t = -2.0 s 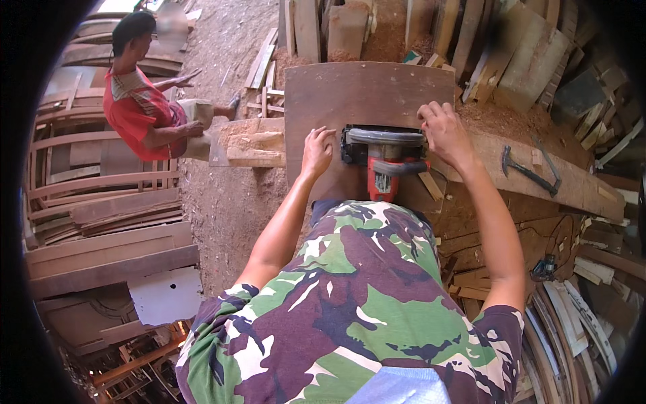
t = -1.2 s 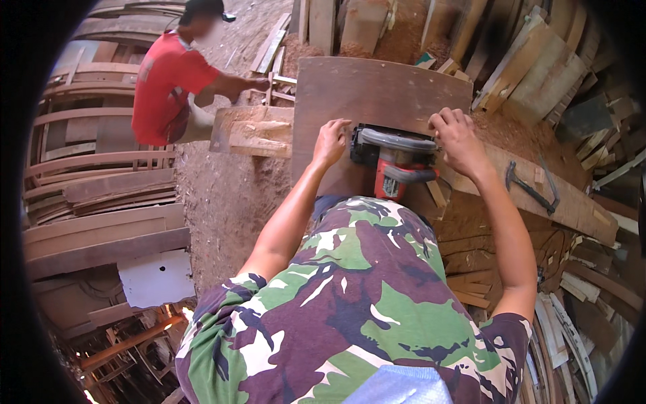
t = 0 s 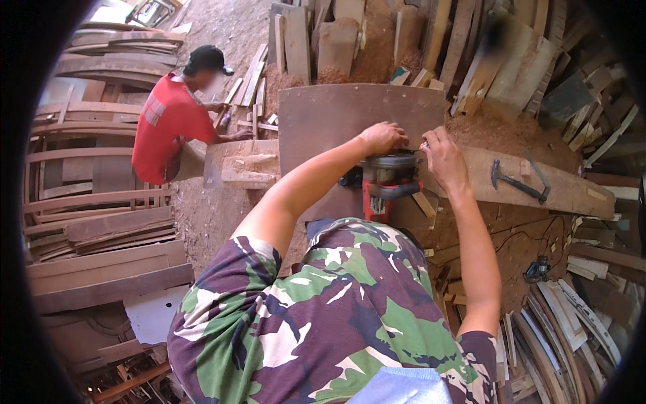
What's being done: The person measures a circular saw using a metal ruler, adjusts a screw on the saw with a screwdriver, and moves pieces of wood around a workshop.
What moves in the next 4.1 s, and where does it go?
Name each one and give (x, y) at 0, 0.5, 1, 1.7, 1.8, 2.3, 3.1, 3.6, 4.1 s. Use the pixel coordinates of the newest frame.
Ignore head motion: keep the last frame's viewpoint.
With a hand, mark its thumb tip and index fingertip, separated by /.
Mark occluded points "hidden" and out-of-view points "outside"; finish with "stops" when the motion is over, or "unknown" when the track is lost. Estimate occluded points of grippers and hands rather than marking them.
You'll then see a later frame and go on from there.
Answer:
screwdriver with stars-and-stripes handle: (425, 147) (451, 162) (459, 200) (444, 213) (434, 224) (429, 231) (424, 230) (436, 218) (431, 221)
left hand: (397, 152)/(405, 145) (405, 156)/(412, 152) (407, 157)/(410, 153) (404, 156)/(414, 156) (401, 156)/(410, 154) (400, 153)/(408, 152) (396, 134)/(401, 132) (359, 148)/(366, 142) (305, 163)/(308, 159)
right hand: (427, 147)/(426, 138) (459, 168)/(463, 159) (466, 206)/(472, 200) (448, 227)/(452, 223) (436, 237)/(442, 229) (428, 244)/(435, 234) (419, 239)/(428, 233) (435, 226)/(440, 217) (434, 228)/(437, 221)

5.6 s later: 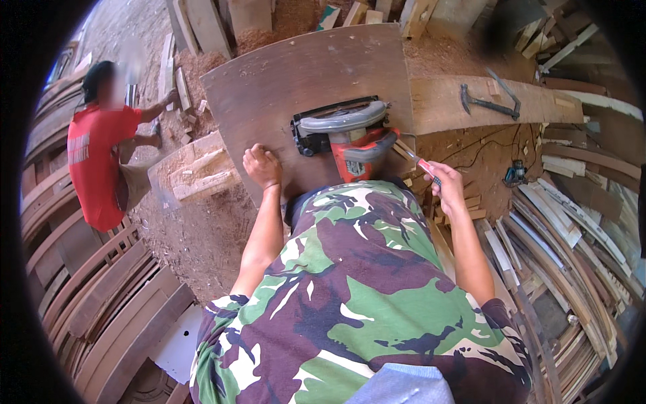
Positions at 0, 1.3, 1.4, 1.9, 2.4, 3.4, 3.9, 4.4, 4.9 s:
screwdriver with stars-and-stripes handle: (423, 165) (420, 166) (412, 152) (413, 151) (419, 147) (411, 153) (406, 151) (403, 145) (402, 141)
left hand: (267, 151)/(260, 147) (265, 146)/(260, 144) (266, 145)/(260, 143) (264, 144)/(263, 142) (304, 115)/(309, 121) (326, 127)/(314, 113) (325, 122)/(312, 109) stops
right hand: (432, 167)/(427, 163) (411, 158)/(410, 165) (417, 160)/(420, 160) (417, 153)/(415, 155) (407, 145)/(417, 141) (410, 161)/(420, 150) (406, 157)/(415, 149) (405, 158)/(408, 150) (411, 159)/(409, 149)

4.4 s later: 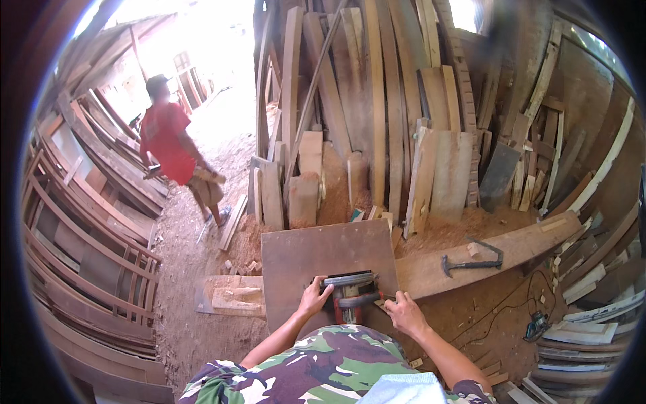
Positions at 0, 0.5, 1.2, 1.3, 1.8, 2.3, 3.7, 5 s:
screwdriver with stars-and-stripes handle: (386, 301) (387, 299) (389, 301) (390, 301) (392, 302) (393, 304) stops
right hand: (388, 311)/(390, 304) (395, 313)/(392, 305) (397, 304)/(400, 293) (396, 299)/(401, 289) (394, 306)/(396, 296) (400, 309)/(396, 299) (404, 312)/(406, 299) (398, 310)/(402, 302)

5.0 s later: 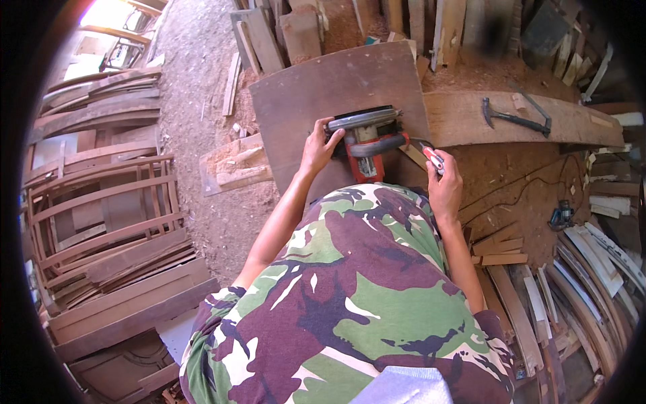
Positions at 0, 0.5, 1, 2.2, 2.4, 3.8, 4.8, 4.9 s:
screwdriver with stars-and-stripes handle: (430, 155) (445, 163) (427, 178) (430, 155) (431, 156) (435, 153) (436, 167) (437, 176)
left hand: (342, 131)/(330, 120) (341, 130)/(329, 119) (340, 131)/(328, 120) (338, 131)/(327, 120) (337, 132)/(326, 122) (334, 129)/(325, 119) (325, 139)/(314, 131) (316, 150)/(306, 146)
right hand: (429, 163)/(435, 152) (450, 169)/(456, 165) (430, 189)/(439, 176) (423, 164)/(433, 161) (422, 162)/(434, 165) (422, 155)/(433, 172) (431, 170)/(439, 179) (432, 178)/(439, 187)

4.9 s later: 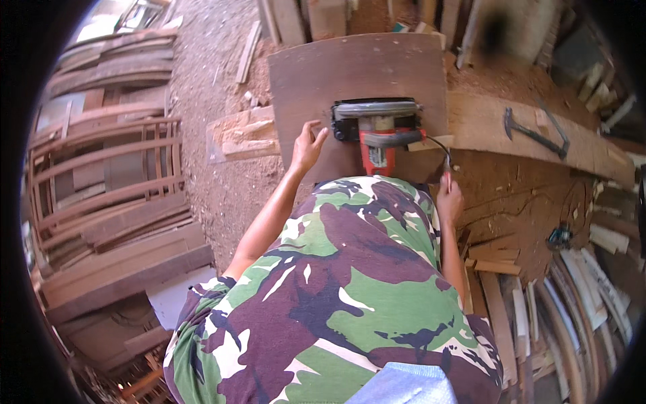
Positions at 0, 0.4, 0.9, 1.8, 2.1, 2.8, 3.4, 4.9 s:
red and gray circular saw: (378, 128) (378, 128) (381, 127) (451, 139) (486, 194) (446, 215) hidden hidden
screwdriver with stars-and-stripes handle: (447, 176) (437, 169) (320, 150) (339, 154) (331, 158) (302, 173) (304, 179) (366, 145)
left hand: (327, 131)/(318, 125) (326, 155)/(313, 143) (333, 143)/(340, 158) (346, 159)/(339, 168) (337, 162)/(329, 171) (311, 180)/(298, 190) (317, 182)/(309, 194) (335, 135)/(343, 129)
right hand: (442, 177)/(447, 187) (431, 177)/(437, 171) (392, 153)/(388, 133) (456, 160)/(465, 158) (485, 206)/(487, 210) (442, 218)/(441, 220) (441, 210)/(437, 209) (390, 155)/(380, 138)

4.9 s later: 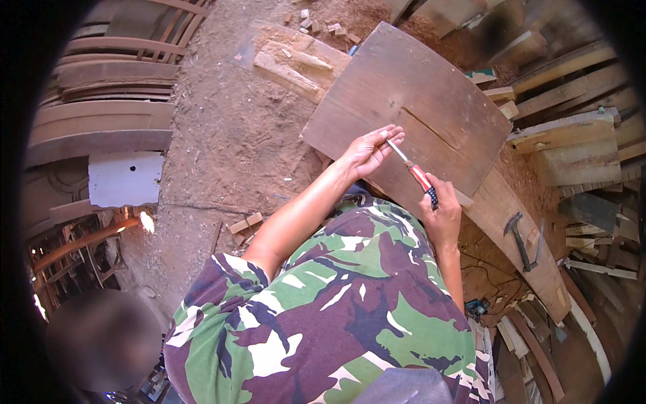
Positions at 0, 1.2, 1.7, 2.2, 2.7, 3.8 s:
screwdriver with stars-and-stripes handle: (415, 171) (410, 144) (408, 112) (392, 117) (402, 116) (395, 116)
left hand: (385, 130)/(392, 127) (398, 131)/(404, 132) (400, 134)/(400, 120) (399, 123)/(397, 122) (405, 121)/(406, 116) (399, 118)/(396, 115)
right hand: (428, 196)/(430, 175) (418, 160)/(421, 142) (404, 114)/(416, 103) (394, 121)/(401, 105) (399, 114)/(408, 98) (390, 115)/(395, 88)

